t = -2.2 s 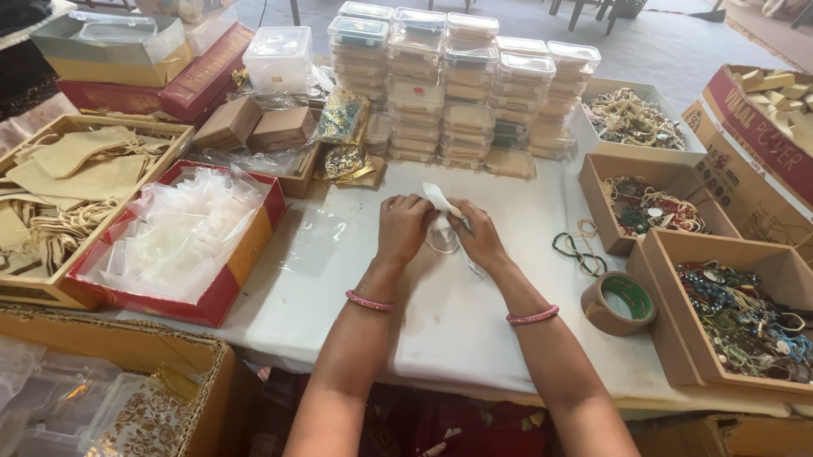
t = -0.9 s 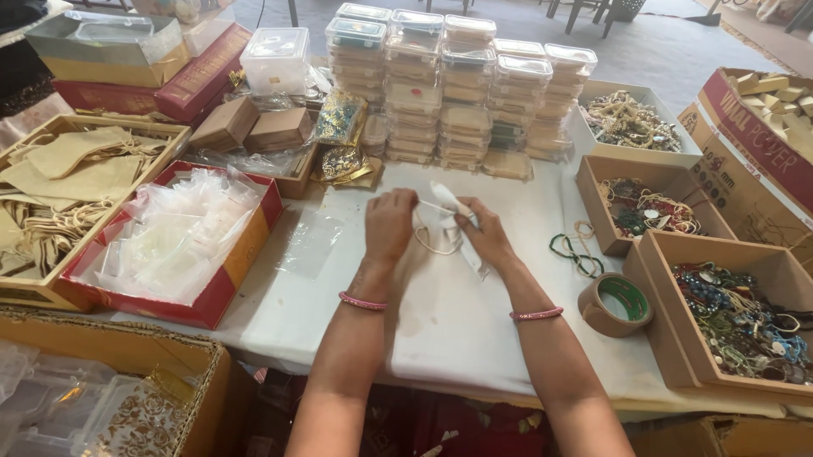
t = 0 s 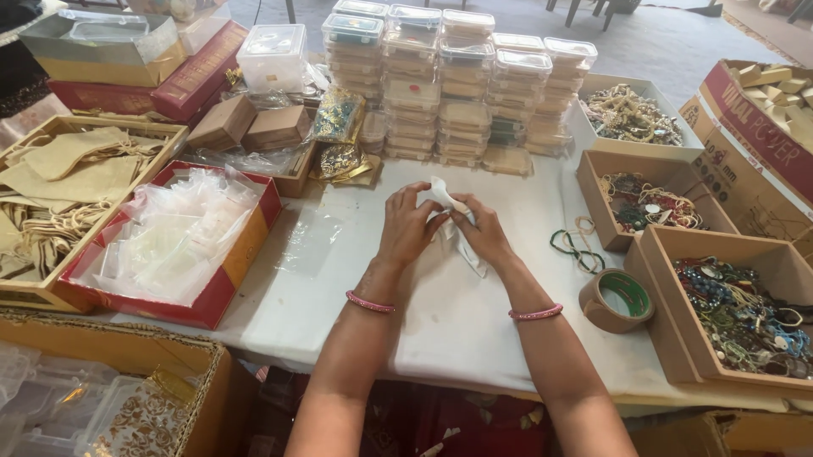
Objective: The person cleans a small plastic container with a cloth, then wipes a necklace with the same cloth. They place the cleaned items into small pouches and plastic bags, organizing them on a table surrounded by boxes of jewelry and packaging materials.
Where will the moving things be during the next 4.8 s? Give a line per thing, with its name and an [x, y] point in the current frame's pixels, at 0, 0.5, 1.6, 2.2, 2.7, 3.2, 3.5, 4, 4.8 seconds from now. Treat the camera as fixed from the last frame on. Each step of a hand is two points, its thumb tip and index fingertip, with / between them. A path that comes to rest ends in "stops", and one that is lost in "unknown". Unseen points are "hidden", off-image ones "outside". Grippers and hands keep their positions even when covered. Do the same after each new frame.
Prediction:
white cloth: [452, 207] [484, 207] [518, 213] stops
white bead necklace: [441, 226] [450, 201] [439, 222] [450, 215] [449, 228] [437, 207] [446, 214] [436, 213] [439, 218]
left hand: [445, 218]/[438, 208] [422, 194]/[418, 198] [439, 205]/[443, 212] [421, 196]/[426, 210] [444, 211]/[451, 214] [437, 220]/[438, 194] [439, 213]/[444, 220] [435, 221]/[434, 201] [437, 218]/[442, 222]
right hand: [454, 213]/[450, 196] [491, 199]/[495, 184] [442, 221]/[437, 215] [483, 193]/[477, 204] [455, 213]/[451, 216] [438, 231]/[440, 223] [452, 218]/[458, 214] [442, 226]/[441, 216] [445, 222]/[450, 216]

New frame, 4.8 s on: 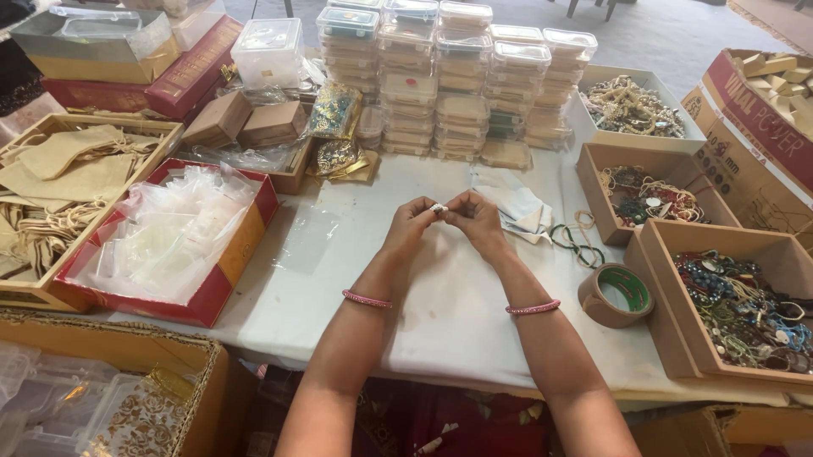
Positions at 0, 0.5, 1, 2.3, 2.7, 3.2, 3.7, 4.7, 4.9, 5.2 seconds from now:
white bead necklace: [438, 209] [434, 207] [455, 214] [458, 224] [460, 224] [459, 225] [460, 223] [449, 227] stops
small clear plastic bag: hidden hidden hidden hidden hidden [216, 186] [212, 171] [426, 184] [432, 185] [451, 204]
left hand: [436, 210]/[441, 214] [435, 212]/[435, 204] [450, 229]/[451, 219] [242, 196]/[229, 187] [213, 182]/[208, 178] [240, 195]/[223, 196] [216, 181]/[201, 166] [430, 192]/[418, 183] [435, 193]/[418, 184] [442, 204]/[431, 195]
right hand: [444, 214]/[449, 208] [445, 214]/[438, 202] [459, 203]/[453, 205] [465, 216]/[458, 212] [466, 215]/[458, 211] [466, 215]/[459, 211] [466, 215]/[459, 210] [454, 218]/[445, 212] stops

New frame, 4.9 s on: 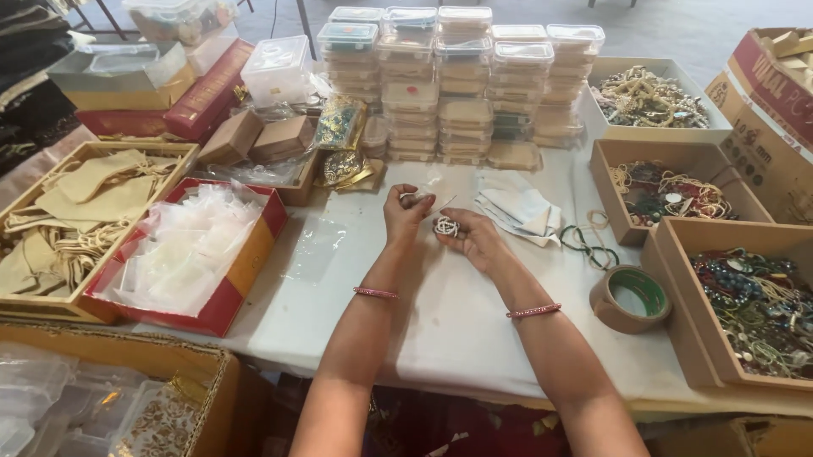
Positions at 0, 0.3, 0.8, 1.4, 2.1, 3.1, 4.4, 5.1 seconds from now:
white bead necklace: [446, 226] [451, 227] [448, 233] [452, 230] [450, 231] [453, 233] [435, 226] [438, 212]
small clear plastic bag: [429, 190] [448, 208] [450, 218] [448, 221] [445, 222] [443, 218] [436, 223] [441, 211]
left hand: [433, 198]/[416, 190] [438, 209]/[427, 200] [442, 214]/[439, 215] [443, 218]/[443, 211] [442, 221]/[442, 209] [429, 212]/[431, 198] [457, 226]/[453, 208] [447, 214]/[439, 197]
right hand: [453, 213]/[441, 214] [452, 216]/[450, 215] [447, 223]/[443, 224] [451, 218]/[448, 218] [449, 219]/[442, 218] [452, 217]/[450, 223] [435, 219]/[423, 208] [438, 215]/[457, 197]

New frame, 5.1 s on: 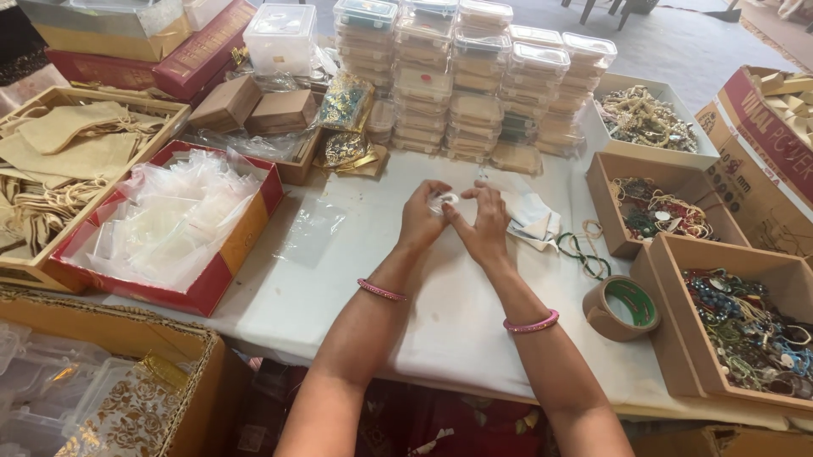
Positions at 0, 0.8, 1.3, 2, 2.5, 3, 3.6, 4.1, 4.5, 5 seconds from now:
white bead necklace: [446, 204] [443, 222] hidden hidden hidden hidden hidden hidden hidden hidden
small clear plastic bag: [447, 204] [443, 221] [432, 219] [432, 219] [432, 219] [432, 219] [432, 219] [432, 219] [432, 222] [444, 215]
beige drawstring pouch: hidden hidden hidden hidden [22, 218] [17, 202] [254, 117] [397, 212] [398, 196] [388, 195]
left hand: [453, 208]/[447, 189] [449, 188]/[431, 180] [397, 170]/[377, 156] [209, 124]/[195, 104] [51, 218]/[27, 213] outside/[11, 202] [258, 90]/[243, 72] [415, 183]/[408, 172] [412, 226]/[406, 217] [408, 205]/[408, 197]
right hand: [448, 208]/[468, 192] [431, 230]/[440, 198] [439, 214]/[466, 173] [429, 239]/[442, 203] [435, 240]/[446, 206] [434, 240]/[443, 207] [427, 235]/[437, 203] [417, 237]/[433, 197] [428, 225]/[429, 206] [445, 218]/[448, 214]

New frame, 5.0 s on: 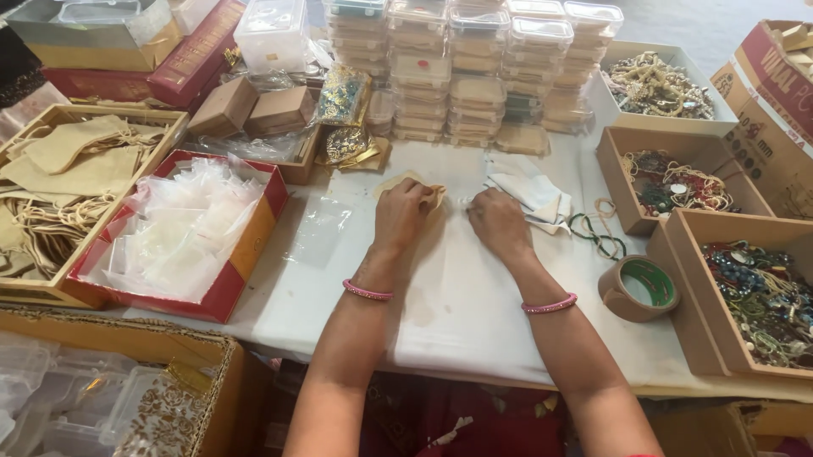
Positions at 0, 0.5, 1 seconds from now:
left hand: [433, 201]/[433, 192] [440, 217]/[443, 191] [459, 233]/[465, 196]

